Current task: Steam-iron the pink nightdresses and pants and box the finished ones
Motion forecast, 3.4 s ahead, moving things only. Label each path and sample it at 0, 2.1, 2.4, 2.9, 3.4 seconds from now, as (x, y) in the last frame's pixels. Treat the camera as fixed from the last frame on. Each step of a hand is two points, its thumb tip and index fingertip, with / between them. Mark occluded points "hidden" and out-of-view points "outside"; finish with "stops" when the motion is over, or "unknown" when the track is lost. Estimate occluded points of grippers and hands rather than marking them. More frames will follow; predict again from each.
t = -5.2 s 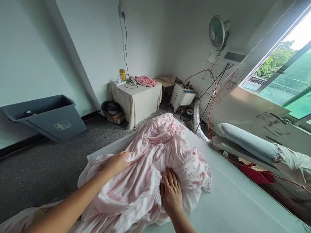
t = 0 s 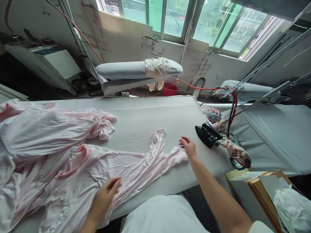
pink nightdress with ruffled heart: (95, 178) hidden (136, 165) (142, 160) (120, 173)
right hand: (180, 140)/(181, 139) (198, 161)/(195, 160) (190, 154)/(190, 155) (202, 160)/(201, 161) (204, 128)/(204, 128)

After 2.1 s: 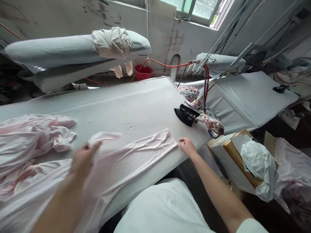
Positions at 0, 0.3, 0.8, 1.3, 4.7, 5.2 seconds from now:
black steam iron: (186, 115) (186, 115) (186, 115) (184, 116) (192, 120) (192, 120)
pink nightdress with ruffled heart: hidden (106, 172) (113, 163) (89, 186) (121, 124) (129, 140)
right hand: (180, 143)/(177, 142) (171, 138)/(171, 140) (183, 141)/(182, 142) (181, 110)/(182, 110) (177, 127)/(175, 127) (188, 140)/(187, 138)

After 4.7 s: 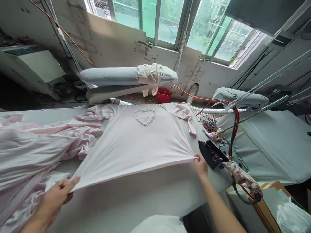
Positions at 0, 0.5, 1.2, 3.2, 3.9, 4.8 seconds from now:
black steam iron: (211, 154) (211, 154) (137, 222) (223, 151) stops
pink nightdress with ruffled heart: (141, 141) (144, 160) (135, 165) outside hidden (141, 201)
right hand: (196, 158)/(193, 157) (209, 178)/(206, 174) outside/(130, 227) outside unknown

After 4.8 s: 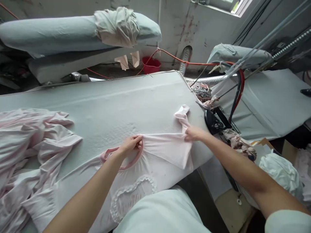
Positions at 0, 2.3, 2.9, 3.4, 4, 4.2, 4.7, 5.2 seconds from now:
black steam iron: (215, 122) (215, 122) (215, 122) (214, 119) (189, 150) (163, 159) (152, 144) (132, 154)
pink nightdress with ruffled heart: (131, 181) (158, 159) (139, 172) (138, 180) (136, 176) (135, 182) (128, 191) (125, 190)
left hand: (146, 137)/(141, 142) (153, 150)/(151, 152) (146, 145)/(142, 139) (145, 140)/(142, 138) (141, 135)/(139, 138) (139, 135)/(137, 137) (104, 160)/(106, 159) (99, 153)/(99, 157)
right hand: (183, 141)/(185, 139) (161, 167)/(168, 156) (178, 138)/(179, 131) (207, 119)/(210, 112) (184, 151)/(187, 151) (153, 158)/(158, 155) (137, 137)/(145, 138) (113, 164)/(123, 159)

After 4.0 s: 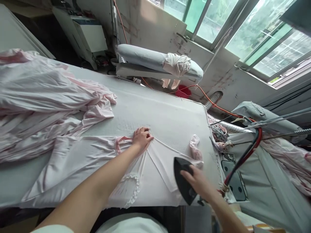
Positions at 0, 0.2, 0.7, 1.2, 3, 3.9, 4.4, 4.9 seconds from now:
black steam iron: (186, 179) (158, 172) (154, 150) (134, 147) (157, 120) (156, 126) (107, 155) (99, 155)
pink nightdress with ruffled heart: (129, 172) (125, 175) (117, 180) (115, 177) (113, 178) (120, 180) (109, 181) (103, 180)
left hand: (152, 138)/(150, 140) (151, 137)/(148, 138) (117, 141)/(118, 141) (117, 134)/(115, 137) (85, 166)/(81, 153) (109, 142)/(115, 139) (111, 134)/(110, 134) (104, 134)/(105, 135)
right hand: (183, 174)/(184, 176) (152, 163)/(157, 163) (150, 138)/(155, 142) (124, 147)/(131, 148) (110, 158)/(115, 158) (152, 120)/(156, 123) (97, 146)/(108, 147) (76, 161)/(95, 160)

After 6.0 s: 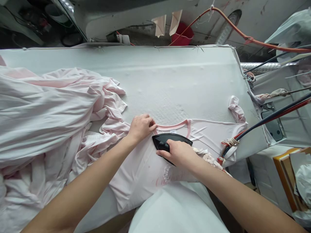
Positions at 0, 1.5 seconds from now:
black steam iron: (171, 146) (277, 138)
right hand: (156, 152)/(167, 151) (248, 155)/(244, 149)

